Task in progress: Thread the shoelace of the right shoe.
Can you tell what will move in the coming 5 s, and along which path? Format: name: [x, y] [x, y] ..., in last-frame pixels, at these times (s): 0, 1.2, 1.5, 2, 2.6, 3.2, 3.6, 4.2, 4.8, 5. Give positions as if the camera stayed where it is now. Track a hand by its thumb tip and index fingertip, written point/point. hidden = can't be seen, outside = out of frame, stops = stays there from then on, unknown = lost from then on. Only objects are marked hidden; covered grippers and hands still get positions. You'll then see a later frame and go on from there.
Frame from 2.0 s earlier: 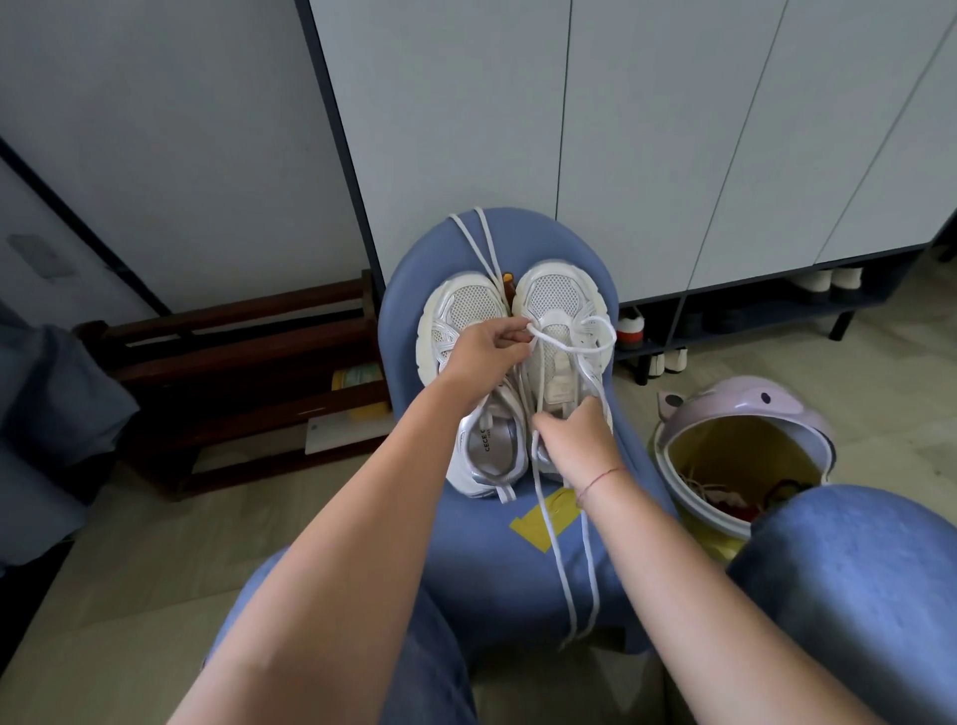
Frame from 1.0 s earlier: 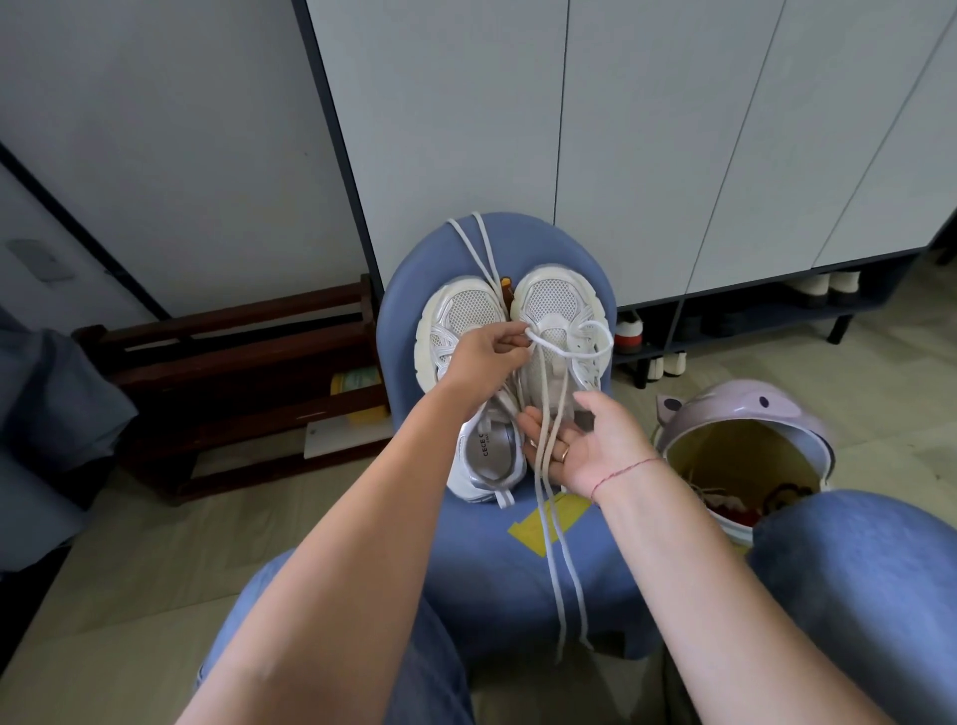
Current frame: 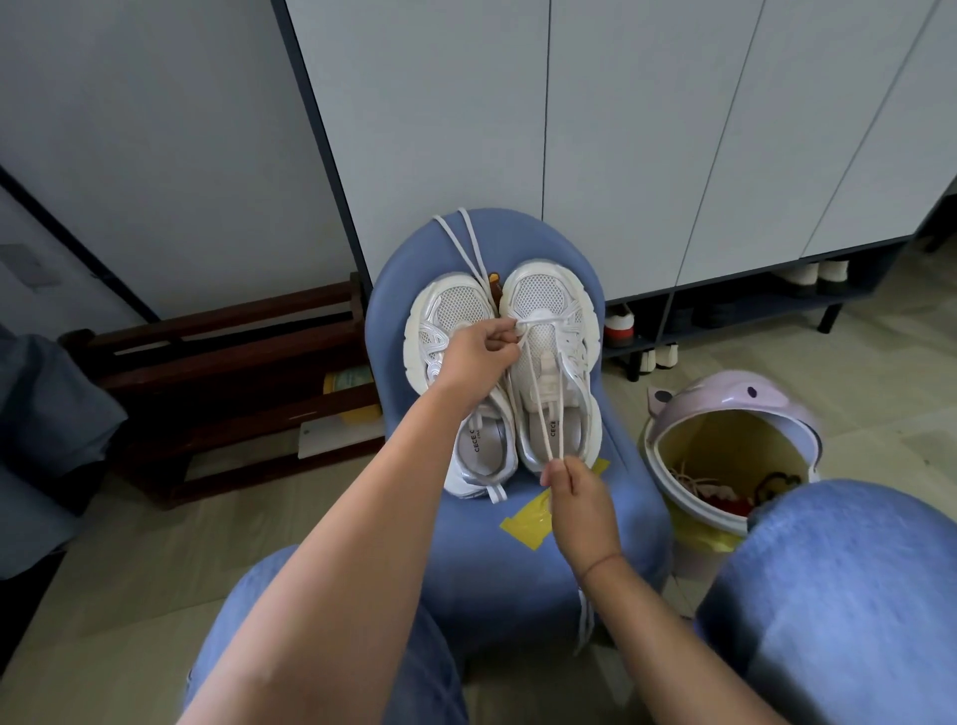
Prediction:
white shoelace: [541, 404] [565, 422] [563, 438] [558, 445] [559, 348] [564, 346] [568, 318] [563, 327] [568, 326] [573, 331]
left hand: [510, 346]/[513, 323] [564, 420]/[589, 423] [556, 417]/[579, 399] [547, 404]/[568, 399] [450, 335]/[434, 310] [551, 359]/[567, 387] [527, 331]/[547, 355] [545, 332]/[559, 347] [567, 320]/[570, 343] [566, 327]/[578, 341]
right hand: [556, 462]/[544, 487] [570, 451]/[554, 478] [553, 479]/[539, 486] [571, 473]/[549, 481] [677, 349]/[664, 357] [683, 293]/[694, 287] [612, 285]/[616, 303] [561, 319]/[563, 325] [571, 322]/[571, 330] [592, 321]/[592, 328]

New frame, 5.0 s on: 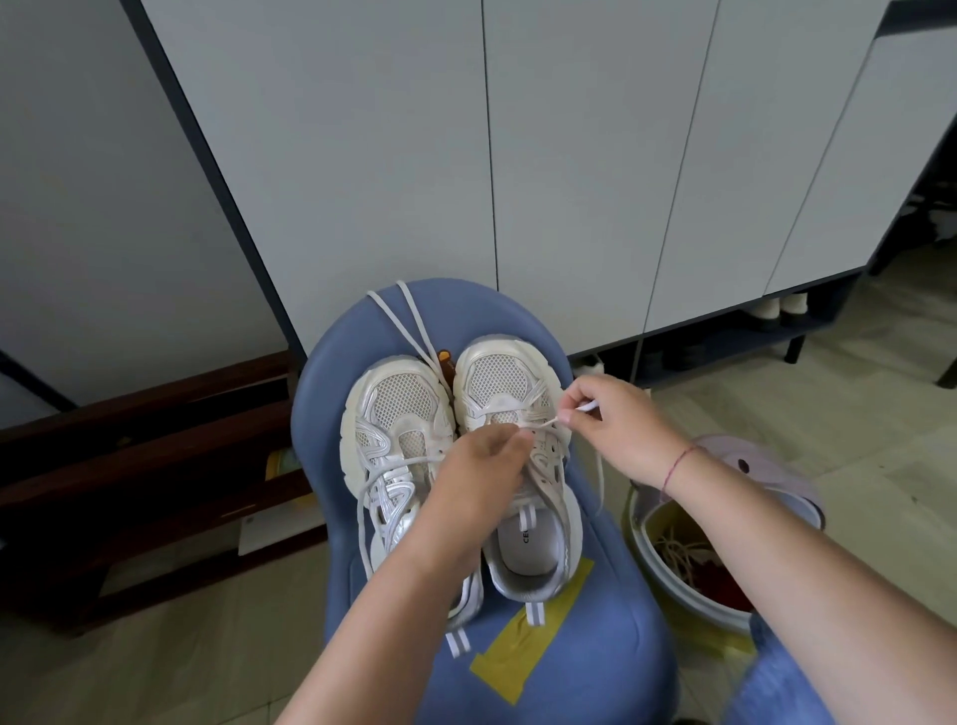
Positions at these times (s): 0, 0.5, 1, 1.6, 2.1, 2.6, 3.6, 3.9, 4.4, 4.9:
white shoelace: [538, 425] [530, 423] [529, 426] [532, 428] [526, 447] [525, 440] [521, 461] [529, 460] [539, 467] [523, 466]
left hand: [529, 425]/[545, 440] [524, 438]/[544, 432] [522, 445]/[543, 436] [514, 446]/[525, 454] [538, 590]/[539, 606] [526, 465]/[553, 479] [559, 574]/[540, 621] [535, 512]/[554, 530] outside [610, 686]/[600, 702]
right hand: [560, 407]/[560, 417] [540, 415]/[549, 419] [535, 423]/[544, 425] [541, 452]/[549, 441] stops

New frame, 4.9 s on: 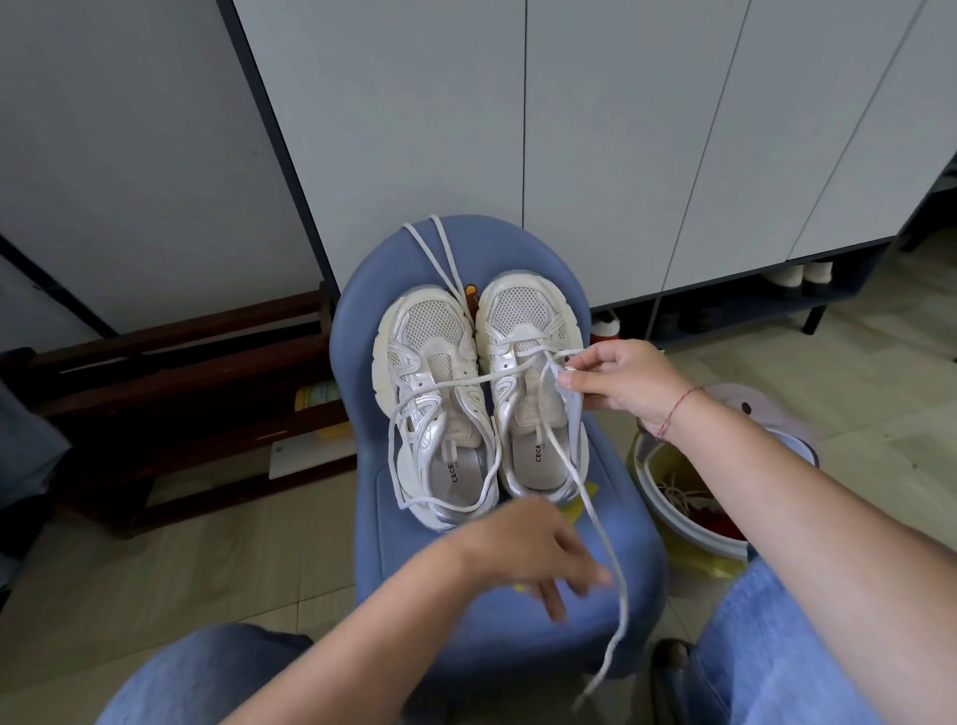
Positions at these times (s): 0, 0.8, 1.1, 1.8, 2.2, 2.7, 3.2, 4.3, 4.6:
white shoelace: [541, 386] [556, 385] [553, 387] [556, 387] [551, 388] [540, 378] [503, 375] [521, 363] [533, 352]
left hand: [606, 567]/[597, 581] [580, 459]/[580, 469] [584, 550]/[582, 558] [563, 434]/[571, 451] [568, 486]/[569, 508] [487, 374]/[486, 352] [497, 360]/[500, 375] [489, 361]/[501, 375] [481, 359]/[492, 369]
right hand: [558, 380]/[566, 373] [559, 380]/[566, 374] [558, 380]/[565, 374] [560, 377]/[564, 374] [558, 377]/[561, 374] [547, 379]/[558, 376] [499, 380]/[478, 359] [523, 351]/[508, 329] [605, 291]/[599, 303]

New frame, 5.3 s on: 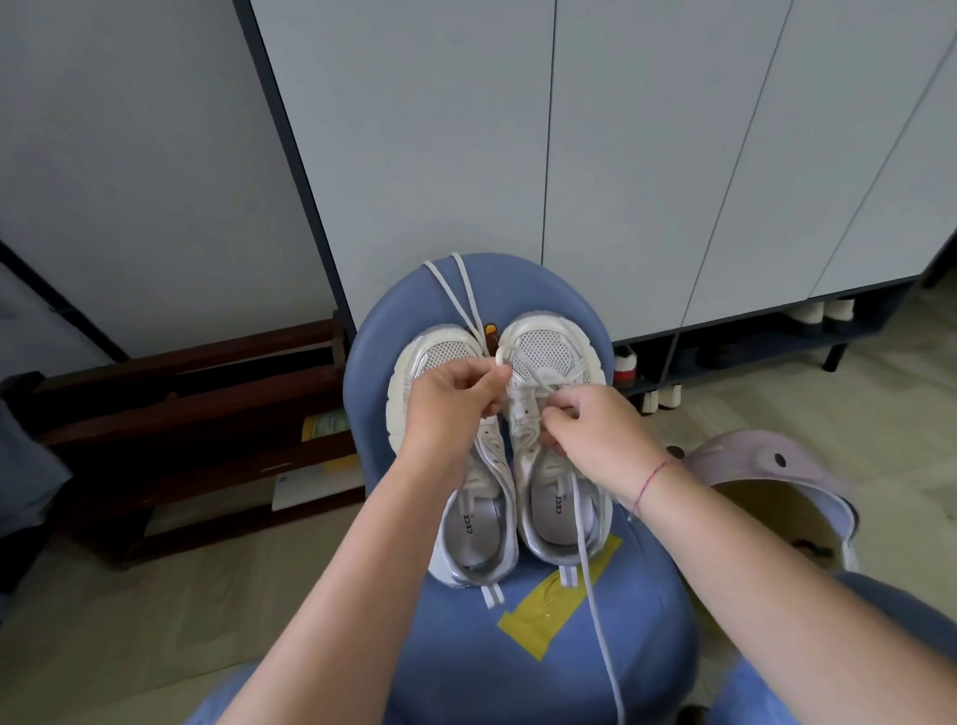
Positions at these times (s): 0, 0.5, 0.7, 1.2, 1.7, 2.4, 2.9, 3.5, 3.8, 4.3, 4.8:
white shoelace: [535, 389] [530, 393] [531, 394] [533, 396] [528, 403] [552, 425] [529, 416] [541, 437] [536, 423] [530, 442] [533, 427]
left hand: [504, 370]/[508, 378] [518, 390]/[509, 393] [516, 389]/[511, 392] [527, 397]/[521, 410] [518, 422]/[520, 419] [514, 412]/[517, 410] [514, 412]/[517, 408] [517, 413]/[517, 411] [519, 415]/[523, 418] [514, 417]/[514, 427] [518, 414]/[522, 413]
right hand: [549, 406]/[546, 427] [541, 420]/[522, 405] [541, 420]/[523, 404] [539, 421]/[519, 408] [530, 426]/[530, 431] [557, 503]/[559, 514] [521, 436]/[524, 450] [555, 569]/[570, 585] [537, 432]/[526, 436] [560, 617]/[570, 629] [534, 431]/[520, 424]

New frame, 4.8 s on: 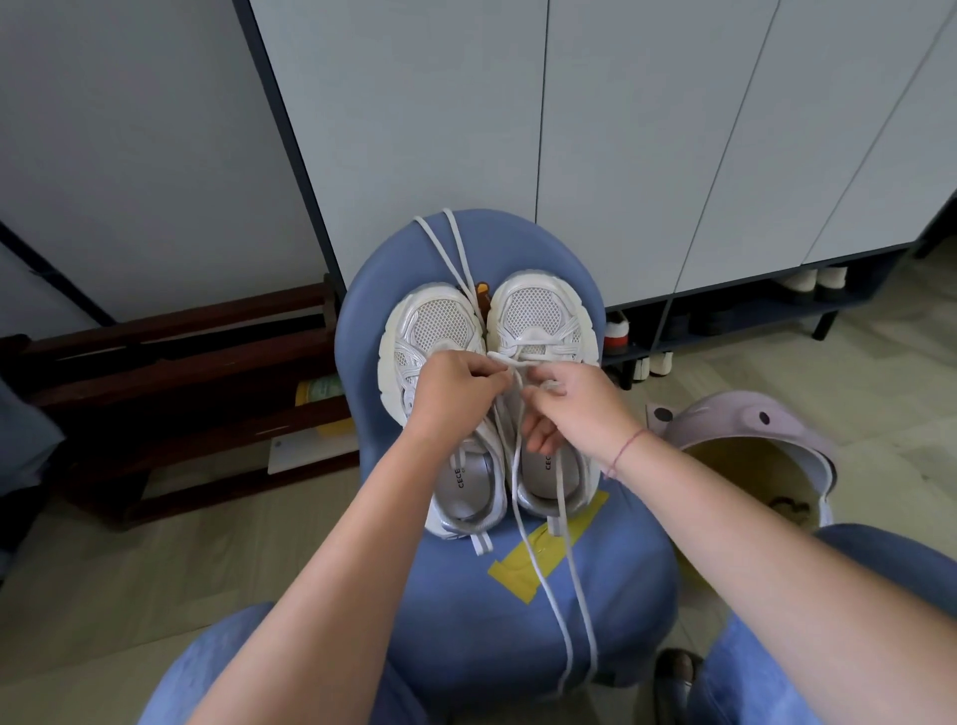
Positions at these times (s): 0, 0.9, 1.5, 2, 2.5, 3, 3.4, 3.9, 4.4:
white shoelace: [523, 383] [520, 402] [560, 396] [592, 404] [584, 408] [566, 412] [564, 405] [558, 380] [561, 370]
left hand: [509, 371]/[512, 370] [504, 373]/[510, 372] [508, 356]/[515, 377] [592, 422]/[613, 450] [564, 411]/[582, 434] [559, 410]/[573, 437] [553, 400]/[574, 422] [541, 379]/[558, 393] [539, 386]/[544, 367]
right hand: [524, 387]/[510, 380] [531, 502]/[546, 509] [567, 413]/[577, 434] [662, 350]/[639, 353] [610, 365]/[618, 385] [568, 401]/[572, 419] [571, 399]/[555, 377] [564, 369]/[560, 379] [570, 364]/[567, 372]

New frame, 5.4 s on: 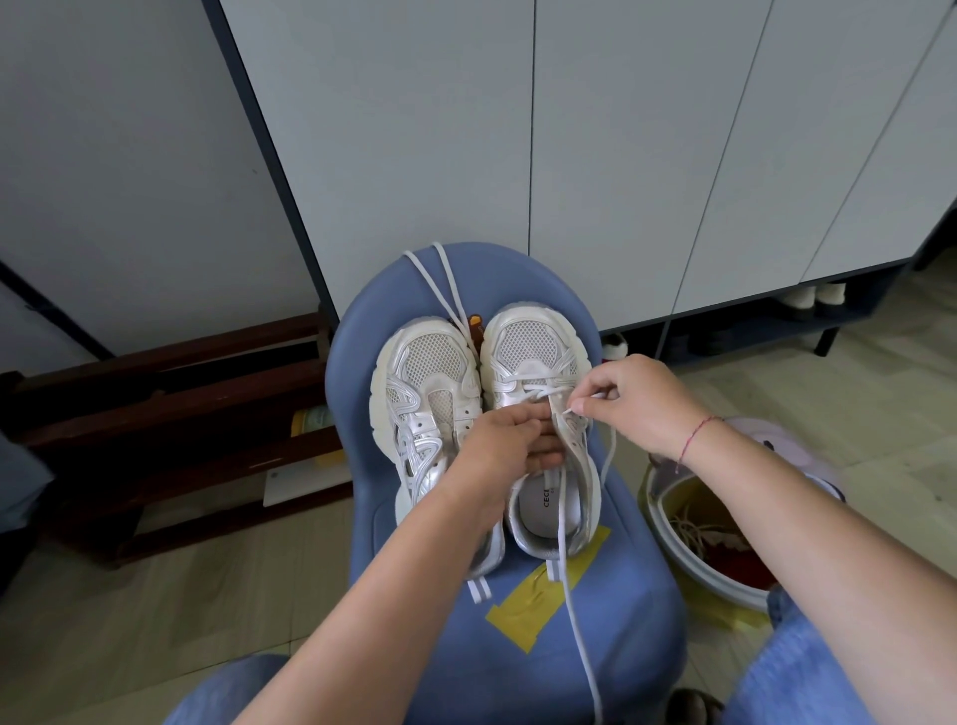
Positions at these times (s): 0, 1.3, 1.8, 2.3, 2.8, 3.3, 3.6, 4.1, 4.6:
white shoelace: [559, 407] [559, 406] [557, 407] [562, 412] [562, 447] [562, 471] [559, 462] [559, 432] [559, 424]
left hand: [535, 424]/[569, 416] [540, 428]/[568, 426] [545, 421]/[566, 428] [556, 424]/[575, 423] [548, 501]/[554, 515] outside [573, 593]/[548, 613] [578, 465]/[563, 441] [556, 437]/[553, 403]
right hand: [570, 399]/[568, 407] [569, 401]/[569, 399] [559, 410]/[568, 411] [570, 440]/[566, 414] stops

